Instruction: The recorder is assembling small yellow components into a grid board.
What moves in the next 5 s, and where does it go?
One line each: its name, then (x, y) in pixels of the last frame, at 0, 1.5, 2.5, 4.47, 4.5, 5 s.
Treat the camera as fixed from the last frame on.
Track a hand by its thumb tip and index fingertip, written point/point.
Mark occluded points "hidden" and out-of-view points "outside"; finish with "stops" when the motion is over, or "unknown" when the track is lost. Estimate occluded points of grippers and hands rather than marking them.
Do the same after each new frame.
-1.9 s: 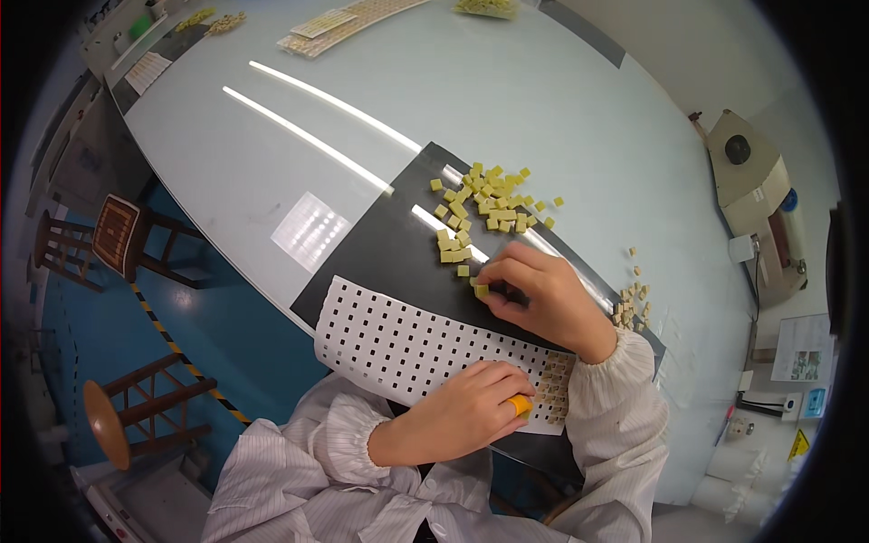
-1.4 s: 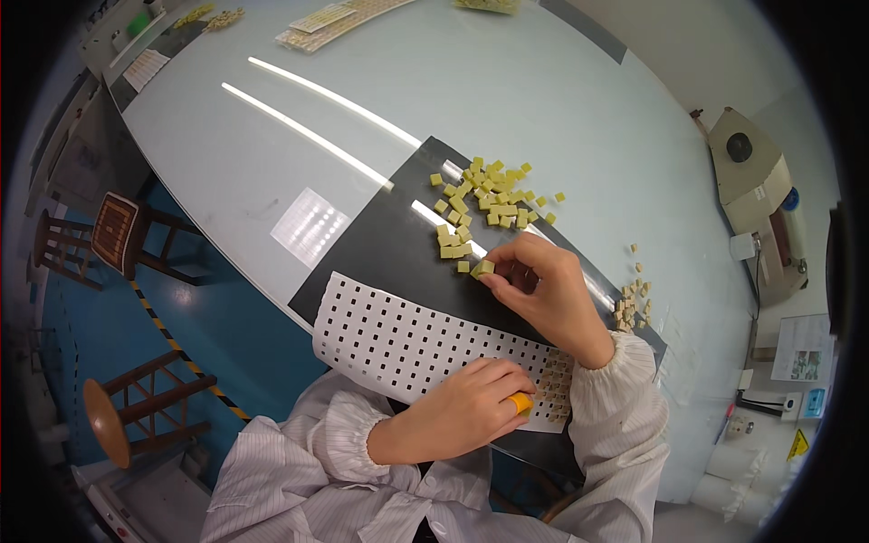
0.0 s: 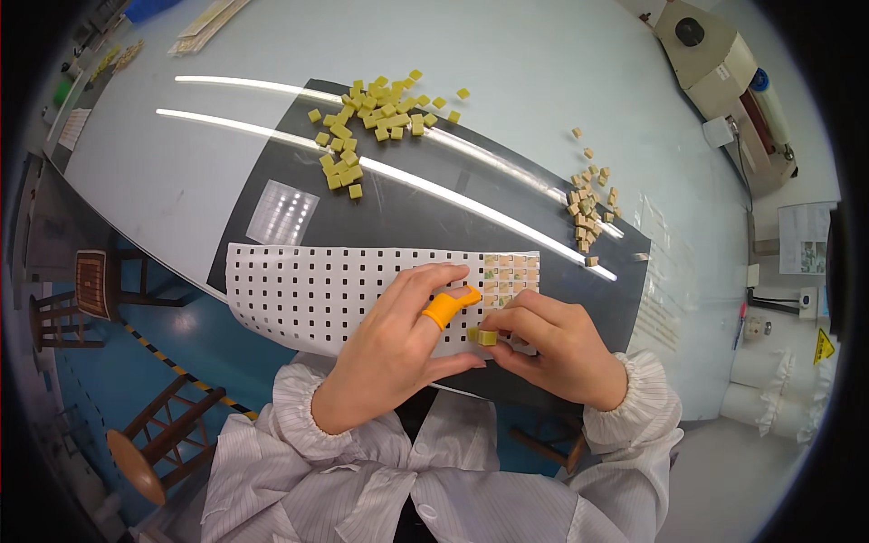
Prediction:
small yellow block: (487, 337) (474, 336) (474, 340) (475, 351) stops
left hand: (469, 360)/(466, 291) (456, 351)/(465, 320) (455, 350)/(464, 324) (452, 359)/(463, 334) (453, 359)/(463, 335) unknown
right hand: (493, 348)/(490, 328) (503, 347)/(498, 335) (497, 327)/(499, 314) (487, 346)/(489, 352) (487, 346)/(489, 352) (476, 355)/(491, 350)

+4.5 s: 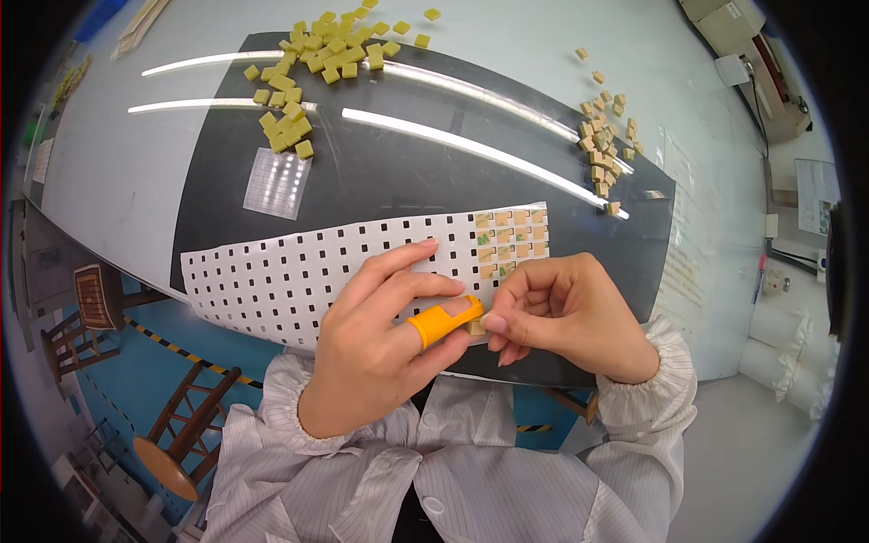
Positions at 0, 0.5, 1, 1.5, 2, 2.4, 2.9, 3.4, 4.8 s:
white perforated sticker sheet: (367, 277) (366, 277) (365, 278) (367, 277) (368, 276) (368, 277) (368, 278) (367, 278) (363, 303)
small yellow block: (477, 327) (476, 323) (479, 326) (480, 327) (478, 327) (478, 327) (481, 327) (479, 326) (573, 120)
right hand: (489, 322)/(493, 327) (478, 332)/(496, 325) (483, 341)/(490, 320) (501, 305)/(510, 295) (517, 293)/(523, 283) (520, 293)/(530, 285) (503, 322)/(513, 325) (494, 325)/(499, 326) (502, 300)/(514, 280)

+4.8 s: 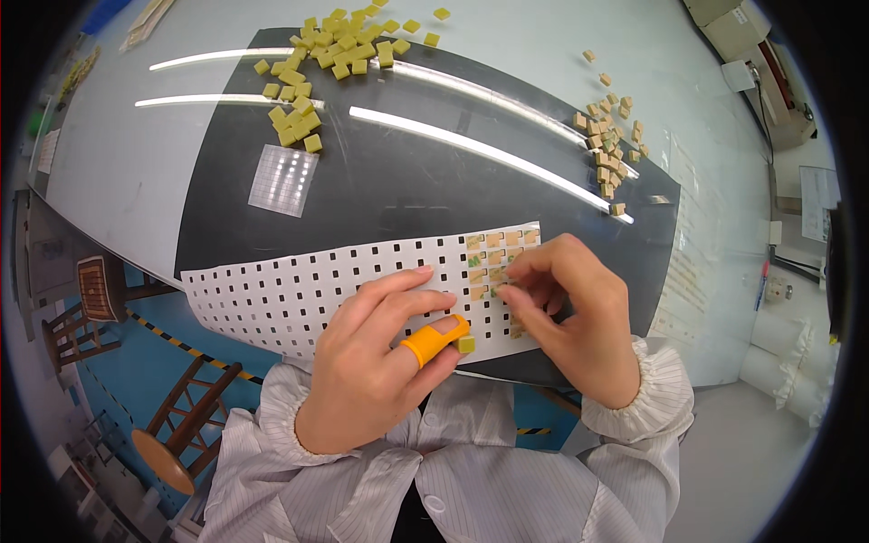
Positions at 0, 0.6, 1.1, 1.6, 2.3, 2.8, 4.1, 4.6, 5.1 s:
small yellow block: (466, 345) (463, 313) (464, 314) stops
left hand: (440, 354)/(450, 327) (443, 322)/(442, 294) unknown
right hand: (506, 299)/(518, 278) (493, 309)/(499, 293) (493, 305)/(504, 292) (495, 307)/(508, 303) (476, 316)/(490, 320) (477, 317)/(489, 318) (480, 311)/(491, 297) (514, 302)/(520, 291) (494, 307)/(504, 311)

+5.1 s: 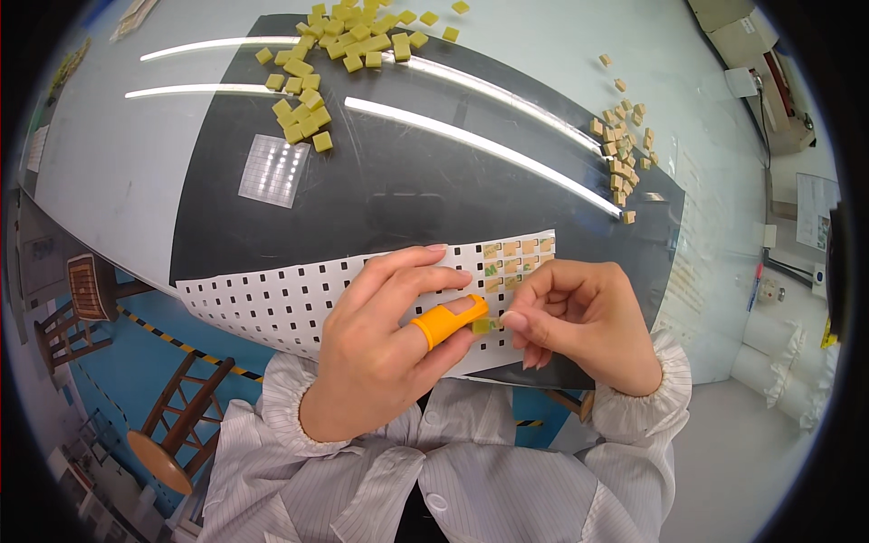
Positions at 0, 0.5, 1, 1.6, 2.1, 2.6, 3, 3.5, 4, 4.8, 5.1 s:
small yellow block: (481, 326) (482, 327) (481, 327) (482, 328) (476, 326) (561, 242) hidden hidden hidden hidden hidden
right hand: (510, 315)/(519, 318) (494, 322)/(502, 329) (494, 321)/(501, 325) (494, 323)/(500, 326) (481, 330)/(505, 323) (556, 250)/(559, 247) (531, 271)/(535, 252) (504, 304)/(513, 290) (504, 298)/(515, 287) (492, 325)/(503, 330) (492, 322)/(503, 329)

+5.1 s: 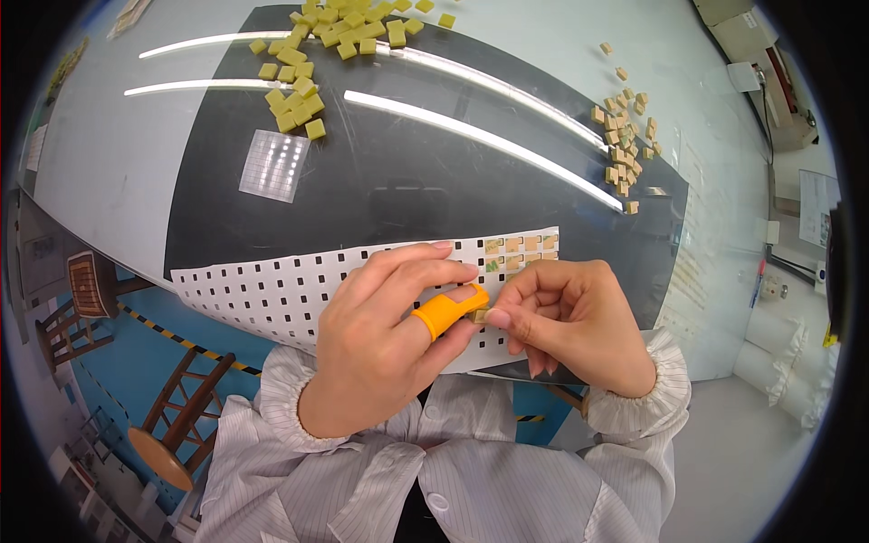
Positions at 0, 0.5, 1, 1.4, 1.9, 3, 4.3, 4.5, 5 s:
right hand: (490, 314)/(502, 321) (489, 315)/(501, 318) (489, 307)/(508, 301) (491, 326)/(500, 313) (489, 336)/(496, 312) (526, 288)/(532, 279) (494, 311)/(501, 318) (493, 311)/(498, 318) unknown

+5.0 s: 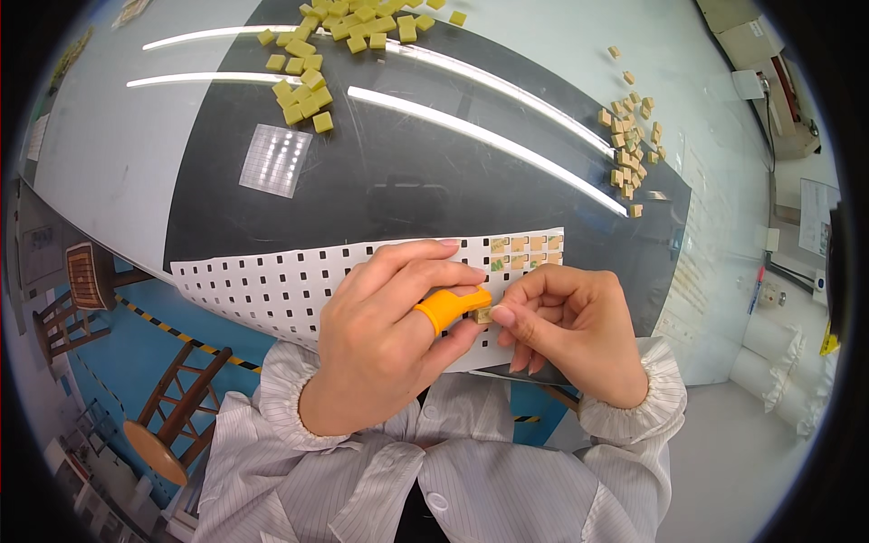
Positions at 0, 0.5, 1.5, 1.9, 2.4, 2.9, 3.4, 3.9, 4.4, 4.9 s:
white perforated sticker sheet: (375, 297) (375, 297) (375, 297) (360, 298) (343, 301) stops
small yellow block: hidden hidden hidden hidden (350, 111) (357, 93) (360, 91) (356, 110) (357, 100) (359, 133)

